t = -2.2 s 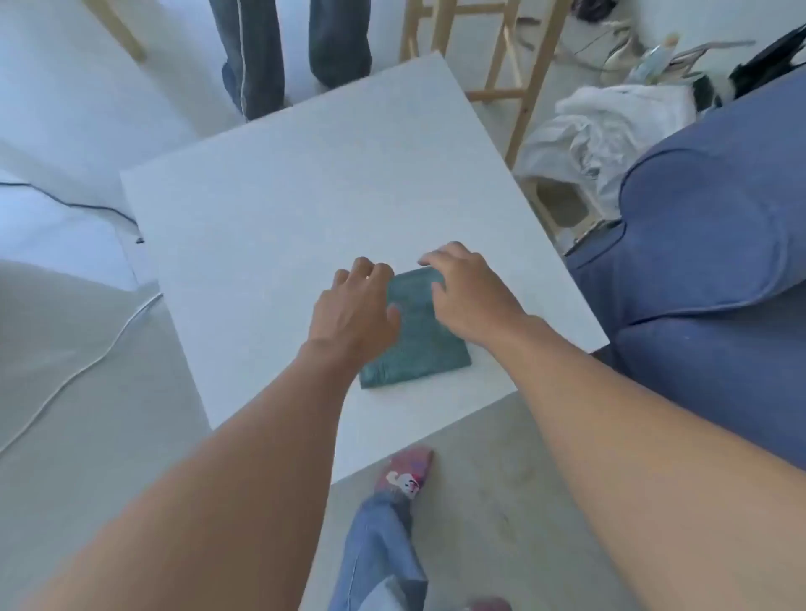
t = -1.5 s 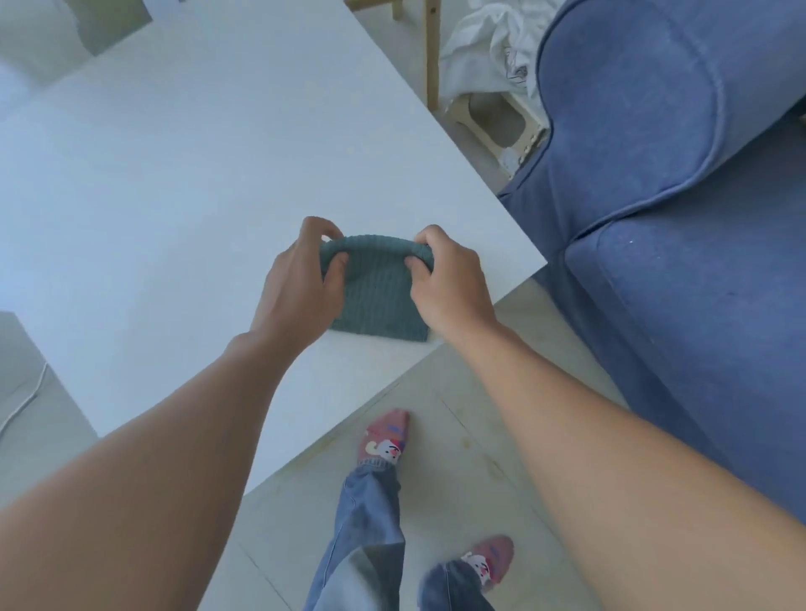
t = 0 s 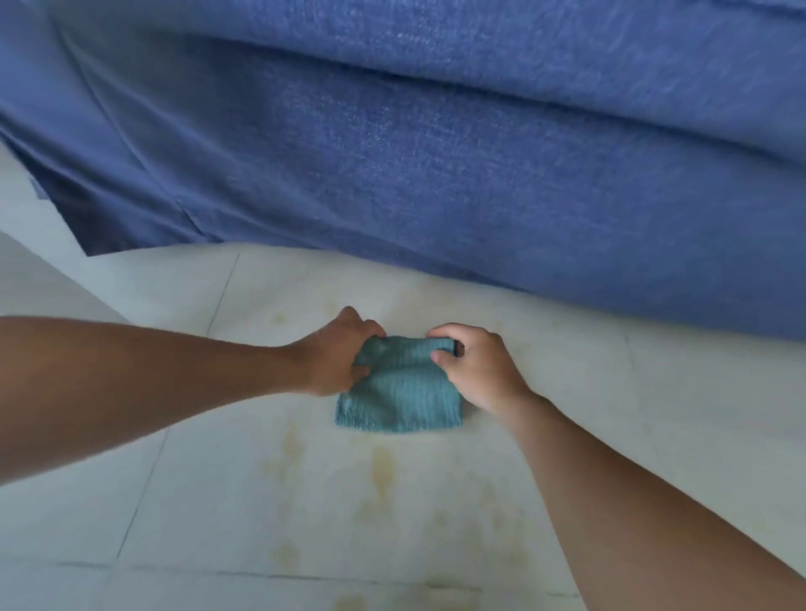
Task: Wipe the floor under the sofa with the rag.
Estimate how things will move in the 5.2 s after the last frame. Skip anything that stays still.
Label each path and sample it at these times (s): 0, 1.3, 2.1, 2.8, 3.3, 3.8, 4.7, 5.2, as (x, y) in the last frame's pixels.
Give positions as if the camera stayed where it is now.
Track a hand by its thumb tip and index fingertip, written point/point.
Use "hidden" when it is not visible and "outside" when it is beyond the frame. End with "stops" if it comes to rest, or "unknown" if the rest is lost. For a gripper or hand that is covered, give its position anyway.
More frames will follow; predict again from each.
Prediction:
teal folded rag: (402, 384) (446, 376) (425, 317) (491, 318) (542, 334) (599, 368) (607, 561) (597, 538)
left hand: (366, 367)/(384, 334) (327, 382)/(380, 295) (328, 381)/(373, 295) (328, 382)/(374, 296) (327, 382)/(374, 298) (327, 383)/(375, 297) (317, 389)/(374, 300) (315, 386)/(372, 303)
right hand: (438, 350)/(428, 337) (425, 382)/(440, 339) (404, 319)/(418, 284) (470, 315)/(487, 283) (519, 326)/(542, 297) (573, 359)/(601, 336) (572, 542)/(620, 524) (562, 519)/(615, 501)

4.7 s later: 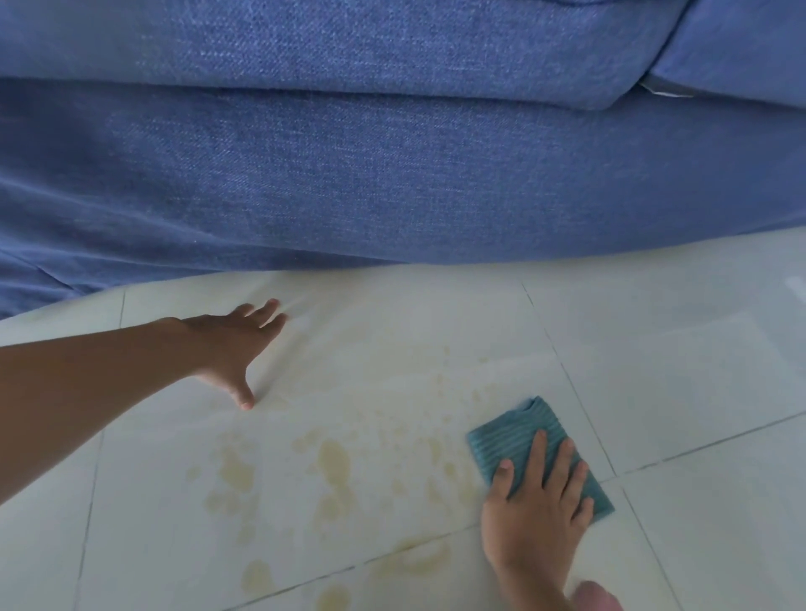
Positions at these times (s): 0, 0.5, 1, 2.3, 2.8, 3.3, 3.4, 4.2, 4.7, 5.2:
teal folded rag: (539, 470) (527, 454) (478, 357) (422, 565) (328, 590) (205, 577) (209, 577) (400, 391) (489, 506) (512, 432)
right hand: (510, 465)/(544, 437) (498, 449)/(536, 420) (454, 358)/(479, 326) outside/(390, 533) outside/(287, 573) outside/(136, 542) outside/(142, 548) (363, 391)/(382, 349) (445, 501)/(475, 456) (482, 418)/(511, 386)

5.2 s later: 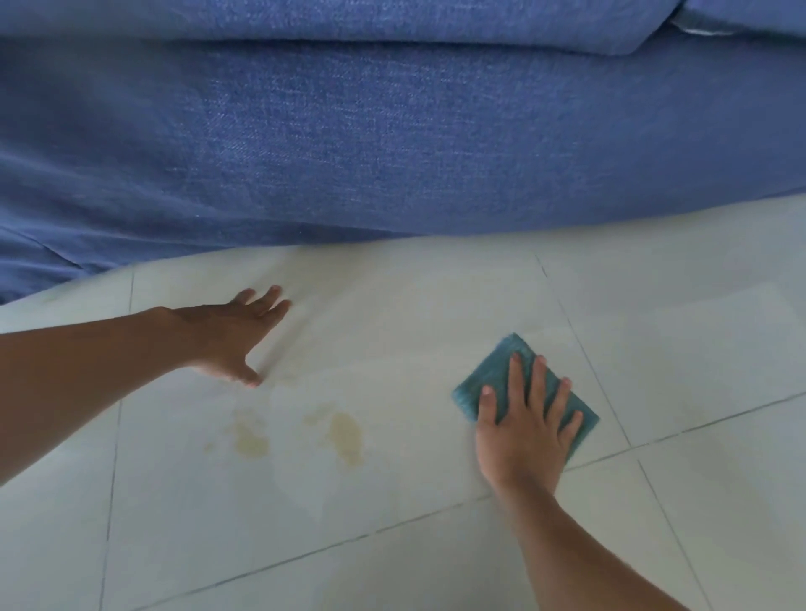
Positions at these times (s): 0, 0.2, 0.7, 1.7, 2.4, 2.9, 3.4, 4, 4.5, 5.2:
teal folded rag: (525, 404) (489, 447) (469, 307) (413, 301) (516, 379) (450, 442) (441, 421) (404, 467) (357, 411) (323, 415)
left hand: (256, 382)/(286, 296) (255, 381)/(287, 294) (258, 382)/(290, 293) (261, 378)/(289, 288) (263, 382)/(289, 290) (229, 424)/(281, 314) (182, 450)/(257, 325) (165, 489)/(220, 352) (171, 485)/(195, 342) (173, 487)/(179, 351)
right hand: (493, 391)/(524, 359) (453, 427)/(490, 392) (436, 298)/(459, 268) (378, 296)/(395, 261) (482, 360)/(516, 333) (408, 443)/(430, 395) (404, 428)/(426, 377) (350, 482)/(376, 426) (320, 440)/(324, 383) (287, 449)/(289, 387)

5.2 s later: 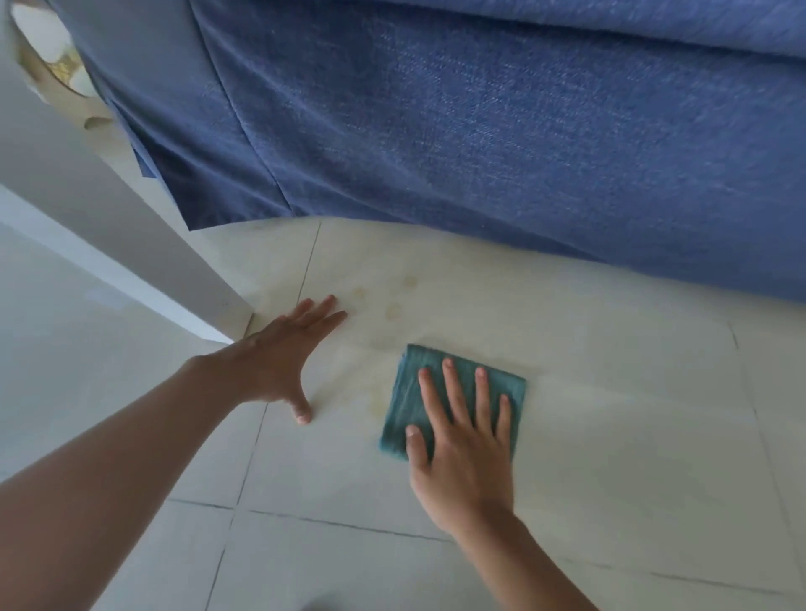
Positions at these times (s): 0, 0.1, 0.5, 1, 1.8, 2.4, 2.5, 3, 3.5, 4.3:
teal folded rag: (453, 411) (484, 390) (437, 426) (375, 436) (480, 322) (436, 274) (410, 302) (354, 292) (374, 381) (551, 453)
left hand: (311, 423)/(344, 305) (311, 424)/(342, 306) (307, 425)/(340, 306) (307, 423)/(339, 306) (308, 425)/(339, 308) (312, 422)/(323, 290) (312, 421)/(311, 284) (313, 415)/(286, 292) (303, 384)/(299, 312) (365, 388)/(356, 331)
right hand: (413, 430)/(428, 372) (447, 402)/(469, 352) (402, 445)/(419, 386) (337, 463)/(349, 395) (448, 326)/(471, 287) (401, 273)/(423, 238) (380, 309)/(391, 265) (320, 305)/(325, 261) (339, 397)/(347, 347) (507, 450)/(549, 414)

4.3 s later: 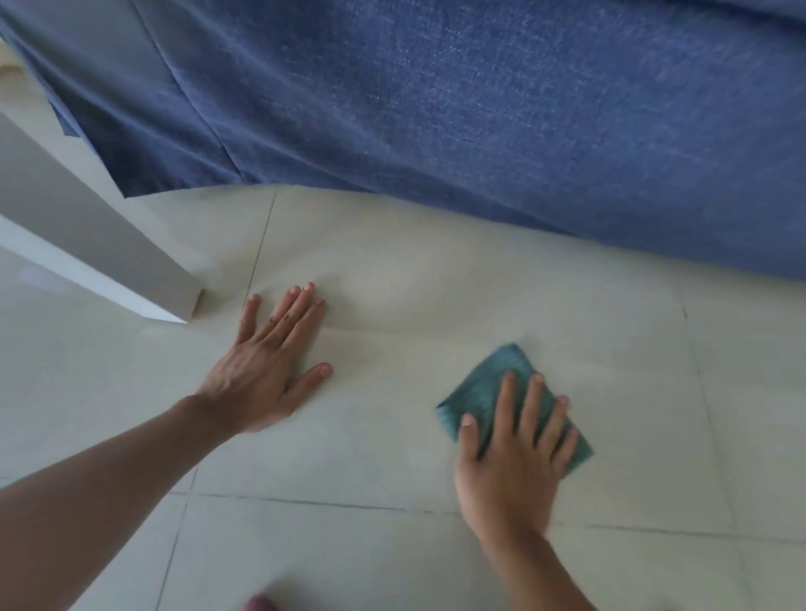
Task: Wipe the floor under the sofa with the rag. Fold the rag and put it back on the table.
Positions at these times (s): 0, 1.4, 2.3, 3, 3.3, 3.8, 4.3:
teal folded rag: (514, 421) (483, 341) (438, 320) (420, 339) (460, 416) (405, 433) (414, 395)
left hand: (327, 363)/(318, 305) (329, 367)/(319, 307) (418, 271)/(424, 263) (331, 322)/(341, 275) (318, 326)/(318, 283) (335, 328)/(339, 292) (376, 336)/(375, 337)
right hand: (471, 420)/(513, 384) (443, 330)/(487, 300) (498, 296)/(492, 291) (380, 326)/(397, 281) (419, 417)/(430, 360) (419, 381)/(408, 346) (462, 341)/(463, 343)

